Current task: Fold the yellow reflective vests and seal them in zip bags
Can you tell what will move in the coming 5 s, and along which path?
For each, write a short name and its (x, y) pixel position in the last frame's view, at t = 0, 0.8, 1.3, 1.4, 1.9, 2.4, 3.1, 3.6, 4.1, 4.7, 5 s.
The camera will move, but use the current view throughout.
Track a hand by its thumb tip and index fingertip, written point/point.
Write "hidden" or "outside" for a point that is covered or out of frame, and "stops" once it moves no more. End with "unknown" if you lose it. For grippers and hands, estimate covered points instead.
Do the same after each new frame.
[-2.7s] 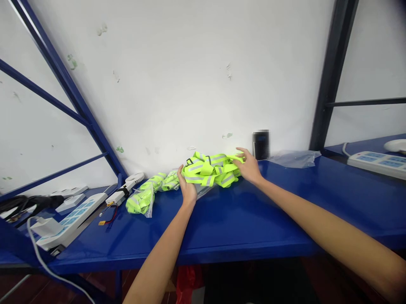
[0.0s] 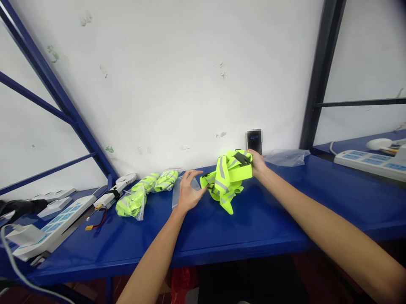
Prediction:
yellow reflective strap vest: (228, 179) (218, 174) (216, 194) (223, 201) (217, 171) (215, 184) (213, 174) (211, 177) (213, 189) (217, 184) (222, 184)
left hand: (205, 184)/(203, 173) (219, 173)/(213, 175) (207, 157)/(206, 154) (216, 166)/(215, 163) (203, 133)/(200, 126) (201, 164)/(208, 159) (193, 163)/(193, 168) (184, 160)/(185, 166) (195, 162)/(196, 161) (198, 160)/(198, 159) (204, 173)/(209, 170)
right hand: (245, 153)/(249, 150) (229, 148)/(234, 148) (246, 125)/(239, 134) (248, 120)/(232, 125) (211, 161)/(207, 163) (207, 174)/(208, 173) (211, 166)/(212, 165) (218, 164)/(213, 161) (205, 172)/(202, 176) (208, 183)/(208, 178) (210, 172)/(208, 171)

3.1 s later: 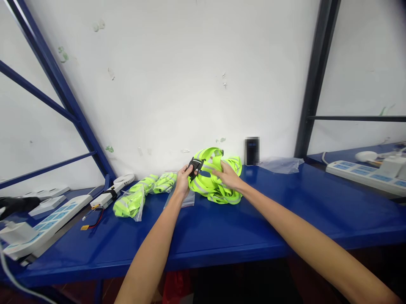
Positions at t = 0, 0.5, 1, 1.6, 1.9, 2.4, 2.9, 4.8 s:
yellow reflective strap vest: (214, 177) (211, 180) (213, 192) (217, 188) (221, 188) (219, 189) (218, 184) (218, 184)
left hand: (195, 166)/(194, 171) (186, 163)/(186, 169) (197, 165)/(198, 164) (200, 164)/(200, 162) (205, 176)/(209, 173) (207, 183)/(209, 169) (206, 174)/(208, 170) (212, 180)/(219, 189)
right hand: (211, 170)/(212, 168) (218, 168)/(213, 165) (206, 176)/(203, 179) (208, 186)/(208, 181) (210, 175)/(209, 174) (209, 169)/(206, 172) (214, 164)/(211, 170) (228, 168)/(226, 157)

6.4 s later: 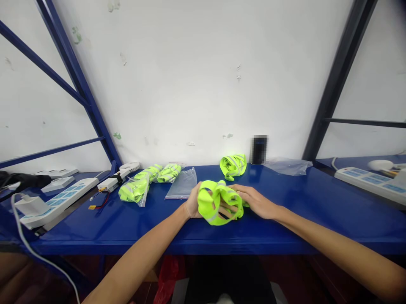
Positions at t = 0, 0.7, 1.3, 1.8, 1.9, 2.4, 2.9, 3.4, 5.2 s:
yellow reflective strap vest: (219, 203) (230, 195) (231, 198) (226, 192) (221, 190) (213, 192) (213, 197) (213, 197) (223, 171)
clear plastic zip bag: (182, 184) (182, 184) (182, 184) (182, 184) (182, 184) (182, 184) (182, 184) (182, 184) (190, 181)
left hand: (209, 184)/(224, 201) (235, 190)/(240, 189) (228, 182)/(233, 183) (221, 170)/(222, 174) (218, 167)/(219, 172) (220, 169)/(213, 181) (212, 173)/(215, 176) (201, 163)/(202, 168) (196, 191)/(195, 191)
right hand: (235, 194)/(226, 194) (228, 201)/(221, 196) (231, 203)/(221, 188) (235, 198)/(227, 185) (232, 197)/(225, 186) (228, 196)/(219, 193) (227, 200)/(214, 176) (226, 203)/(210, 187) (224, 170)/(226, 159)

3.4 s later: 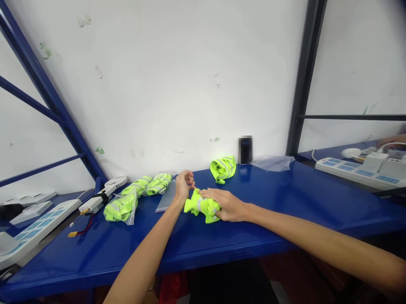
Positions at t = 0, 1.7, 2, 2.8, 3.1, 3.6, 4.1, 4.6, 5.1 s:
yellow reflective strap vest: (204, 205) (212, 177) (212, 177) (210, 191) (209, 195) (210, 189) (212, 195) (213, 190) (216, 194)
clear plastic zip bag: (167, 196) (178, 192) (184, 194) (185, 187) (190, 183) (192, 180) (191, 180) (189, 180) (187, 184)
left hand: (189, 171)/(191, 176) (186, 200)/(186, 200) (197, 198)/(197, 201) (186, 196)/(185, 199) (193, 188)/(192, 189) (196, 191)/(195, 192) unknown
right hand: (218, 209)/(200, 196) (213, 176)/(214, 164) (212, 175)/(213, 163) (208, 195)/(213, 183) (214, 206)/(210, 194) (212, 193)/(214, 182) (214, 196)/(213, 182) (213, 189)/(217, 178) (215, 192)/(215, 180)

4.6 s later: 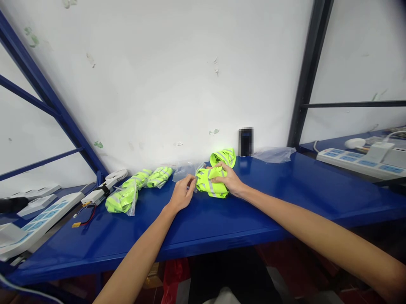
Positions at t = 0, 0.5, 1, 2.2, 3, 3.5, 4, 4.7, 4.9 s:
yellow reflective strap vest: (212, 182) (214, 185) (218, 177) (206, 186) (205, 192) (205, 186) (206, 187) (209, 187) (203, 187)
clear plastic zip bag: (187, 172) (185, 175) (190, 174) (184, 185) (179, 191) (178, 191) (180, 191) (183, 185) (181, 188)
left hand: (194, 180)/(196, 183) (198, 184)/(200, 188) (202, 189)/(204, 180) (201, 197)/(200, 174) (204, 196)/(201, 185) (205, 193)/(201, 181) (210, 195)/(206, 180) (205, 199)/(204, 181) (200, 197)/(202, 180)
right hand: (211, 181)/(215, 170) (213, 184)/(214, 172) (215, 174)/(220, 165) (211, 194)/(205, 187) (213, 197)/(200, 189) (206, 191)/(203, 187) (207, 195)/(195, 175) (207, 185)/(202, 177) (208, 190)/(203, 182)

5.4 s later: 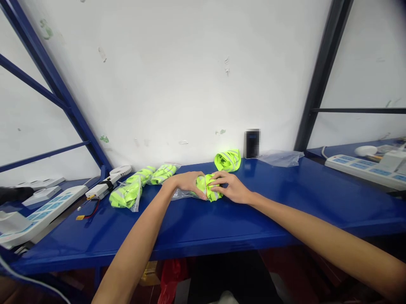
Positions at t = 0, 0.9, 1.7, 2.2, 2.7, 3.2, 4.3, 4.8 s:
yellow reflective strap vest: (209, 187) (213, 186) (215, 185) (211, 185) (214, 181) (200, 177) stops
clear plastic zip bag: (188, 190) (188, 189) (191, 185) (190, 185) (206, 177) (197, 173) stops
left hand: (205, 198)/(207, 179) (217, 204)/(210, 178) (221, 204)/(215, 174) (220, 200)/(215, 175) (213, 194)/(204, 188) (199, 181)/(196, 176) (194, 179)/(196, 182) (202, 181)/(200, 181)
right hand: (212, 190)/(208, 186) (213, 185)/(210, 175) (212, 189)/(209, 170) (211, 187)/(205, 170) (219, 181)/(214, 168) (205, 180)/(203, 168) (200, 179)/(204, 168) (205, 174)/(207, 171)

